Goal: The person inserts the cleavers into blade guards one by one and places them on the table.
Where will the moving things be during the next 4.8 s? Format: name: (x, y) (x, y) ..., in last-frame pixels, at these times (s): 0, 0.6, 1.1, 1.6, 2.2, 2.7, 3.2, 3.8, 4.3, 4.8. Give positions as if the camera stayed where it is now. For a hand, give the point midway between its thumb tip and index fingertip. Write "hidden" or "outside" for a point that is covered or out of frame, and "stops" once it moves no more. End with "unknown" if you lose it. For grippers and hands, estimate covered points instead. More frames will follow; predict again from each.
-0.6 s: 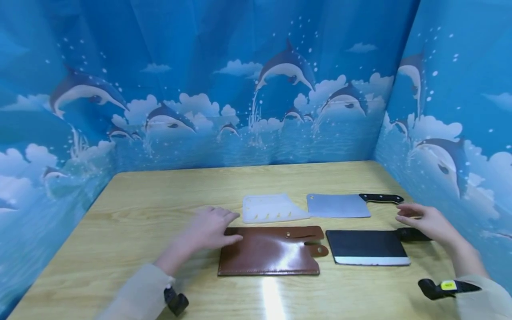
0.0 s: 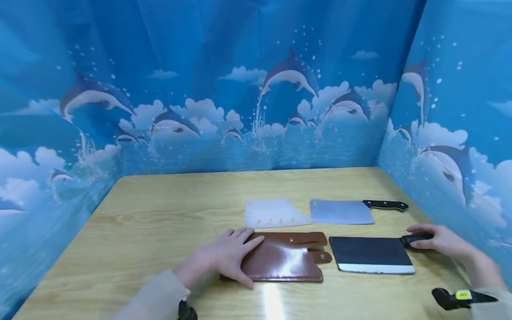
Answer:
brown leather sheath: (273, 257) (273, 256) (272, 257) (258, 243) (253, 236) (250, 237) (251, 237) (256, 235) (260, 234) (262, 237)
black-bladed cleaver: (379, 253) (379, 254) (379, 255) (379, 256) (356, 243) (344, 233) (338, 228) (338, 227) (333, 229) (328, 228)
left hand: (259, 260) (258, 259) (255, 257) (239, 245) (234, 238) stops
right hand: (409, 237) (406, 242) (407, 244) (408, 246) (384, 231) (372, 219) (365, 217) (365, 214) (359, 214) (345, 214)

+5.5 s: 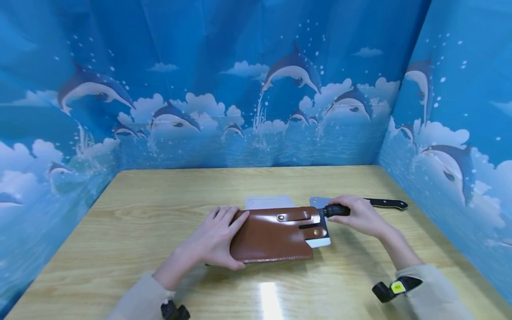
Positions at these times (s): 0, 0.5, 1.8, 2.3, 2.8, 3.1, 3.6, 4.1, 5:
brown leather sheath: (266, 236) (263, 234) (271, 234) (270, 233) (276, 235) (281, 237) (301, 242) (307, 249) (305, 250)
black-bladed cleaver: (322, 221) (320, 221) (334, 208) (335, 208) (339, 211) (342, 214) (361, 222) (363, 230) (361, 234)
left hand: (246, 237) (246, 237) (251, 235) (249, 235) (255, 237) (261, 240) (285, 244) (292, 250) (288, 241)
right hand: (328, 212) (326, 217) (325, 209) (331, 210) (329, 213) (334, 216) (353, 224) (356, 234) (367, 220)

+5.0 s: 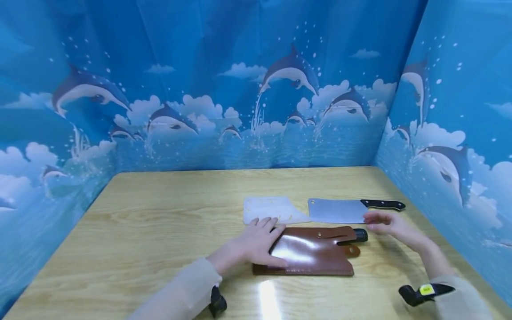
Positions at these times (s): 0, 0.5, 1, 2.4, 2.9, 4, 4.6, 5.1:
translucent white blade guard: (271, 210) (271, 210) (280, 212) (254, 211) (252, 213) (253, 221) (254, 223) (255, 225)
silver cleaver with black handle: (346, 211) (346, 211) (346, 211) (359, 213) (368, 210) (320, 205) (332, 211) (324, 210)
left hand: (286, 243) (262, 210) (260, 210) (233, 211) (229, 213) (232, 221) unknown
right hand: (365, 221) (394, 197) (388, 202) (380, 212) (385, 206) (356, 198) (358, 197) (355, 200)

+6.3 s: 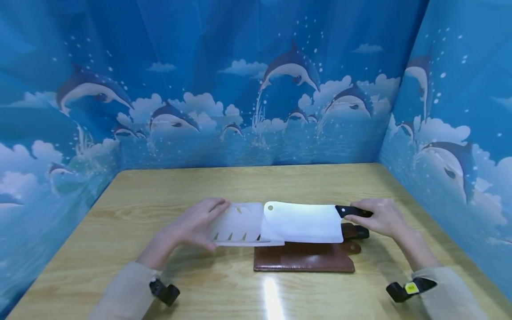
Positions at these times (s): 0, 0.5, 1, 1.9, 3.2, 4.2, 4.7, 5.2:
translucent white blade guard: (241, 225) (240, 233) (238, 231) (231, 250) (251, 253) (260, 243) (261, 241) (266, 224)
silver cleaver with black handle: (310, 222) (309, 233) (304, 233) (301, 252) (282, 250) (283, 240) (287, 239) (294, 224)
left hand: (221, 226) (222, 230) (225, 228) (218, 245) (237, 249) (243, 240) (245, 238) (247, 220)
right hand: (347, 214) (346, 220) (341, 222) (341, 240) (310, 243) (303, 235) (307, 233) (321, 221)

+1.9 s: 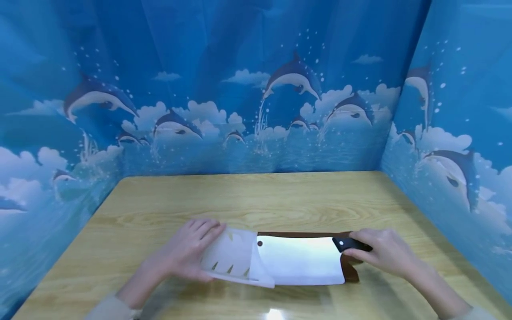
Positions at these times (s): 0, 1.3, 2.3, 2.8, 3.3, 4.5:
translucent white blade guard: (234, 257) (253, 260) (263, 251) (264, 248) (269, 231) (293, 211)
silver cleaver with black handle: (304, 260) (284, 257) (286, 248) (290, 246) (296, 231) (311, 208)
left hand: (220, 252) (239, 256) (246, 247) (247, 245) (250, 227) (277, 210)
right hand: (345, 248) (313, 250) (306, 242) (310, 240) (323, 228) (354, 205)

